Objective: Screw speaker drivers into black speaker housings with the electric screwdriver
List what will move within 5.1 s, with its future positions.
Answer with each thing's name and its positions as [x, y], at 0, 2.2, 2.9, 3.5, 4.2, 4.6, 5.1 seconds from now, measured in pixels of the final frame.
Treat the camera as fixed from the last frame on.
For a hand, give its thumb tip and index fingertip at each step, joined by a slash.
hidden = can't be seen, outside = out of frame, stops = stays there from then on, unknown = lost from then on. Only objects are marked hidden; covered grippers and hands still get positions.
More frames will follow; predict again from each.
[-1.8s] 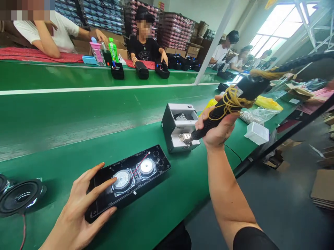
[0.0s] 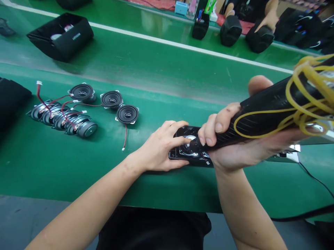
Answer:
black electric screwdriver with yellow bands: [277, 110] hidden hidden outside outside outside outside
black speaker housing: [192, 147] [221, 152] [222, 155] [222, 154] [222, 152] [222, 152] [217, 149]
left hand: [187, 162]/[190, 145] [178, 147]/[187, 131] [180, 152]/[191, 143] [180, 152]/[190, 143] [180, 152]/[190, 143] [182, 155]/[190, 144] [184, 157]/[191, 146]

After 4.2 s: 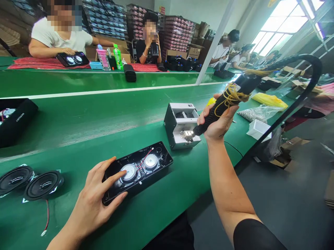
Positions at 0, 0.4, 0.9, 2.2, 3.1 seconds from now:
black electric screwdriver with yellow bands: [227, 103] [225, 106] [207, 127] [158, 125] [161, 130]
right hand: [241, 104]/[215, 99] [238, 104]/[213, 97] [223, 105]/[189, 96] [168, 133]/[143, 124] [166, 141]/[143, 131]

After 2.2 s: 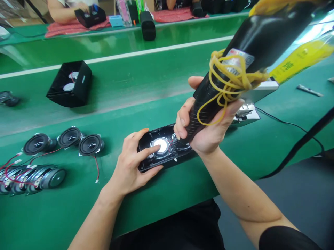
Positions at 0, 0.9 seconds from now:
black electric screwdriver with yellow bands: [230, 76] [248, 83]
right hand: [261, 90]/[191, 81] [261, 104]/[196, 91]

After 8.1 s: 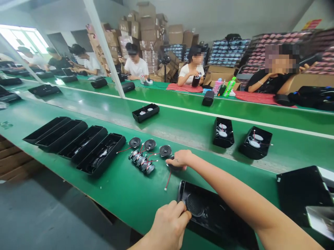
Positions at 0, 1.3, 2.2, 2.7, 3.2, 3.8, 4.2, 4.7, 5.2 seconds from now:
black speaker housing: [217, 215] [215, 209] stops
round speaker driver with red wire: [165, 151] [249, 184] [234, 217] [233, 216] [241, 220] [226, 214] stops
round speaker driver with red wire: [149, 169] [184, 155] [170, 163] [181, 193] [195, 205] [194, 205] [195, 207] stops
left hand: [183, 220]/[190, 220] [193, 158]/[191, 150] [178, 169]/[176, 159] [190, 197]/[191, 184] [195, 210]/[204, 199] [195, 208]/[203, 206] [194, 206]/[200, 209] [192, 205]/[203, 207] [194, 204]/[204, 210]

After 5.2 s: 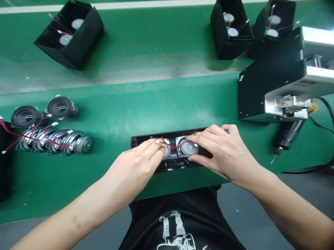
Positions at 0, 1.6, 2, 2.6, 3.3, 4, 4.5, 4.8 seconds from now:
black electric screwdriver with yellow bands: [289, 133] [289, 133] outside hidden hidden hidden hidden hidden
black speaker housing: [170, 150] [179, 148] [176, 150] [188, 146] [197, 143] [200, 142] stops
round speaker driver with red wire: [188, 147] [195, 146] [192, 146] [205, 144] [216, 142] stops
round speaker driver with red wire: [163, 149] hidden hidden [189, 141] hidden hidden hidden hidden
left hand: [153, 156]/[166, 153] [187, 154]/[198, 148] [190, 167]/[198, 148] [190, 154]/[206, 142] [201, 152]/[218, 141] [201, 154]/[217, 142] [205, 155]/[219, 141] [206, 156]/[218, 142]
right hand: [190, 152]/[189, 139] [319, 129]/[331, 120] [323, 126]/[314, 125] unknown

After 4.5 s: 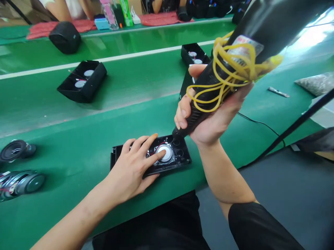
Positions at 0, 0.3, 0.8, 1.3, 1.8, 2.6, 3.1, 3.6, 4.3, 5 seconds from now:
black electric screwdriver with yellow bands: [227, 69] [204, 80] [200, 81] [191, 92] [178, 105] outside outside [190, 82] [159, 91] [158, 96]
black speaker housing: [151, 157] [152, 156] [152, 156] [152, 156] [148, 159] [152, 156] [154, 157] [159, 154] stops
right hand: [258, 67]/[191, 71] [229, 80]/[177, 79] [221, 84]/[175, 81] [212, 97]/[166, 101] [195, 109]/[158, 104] unknown

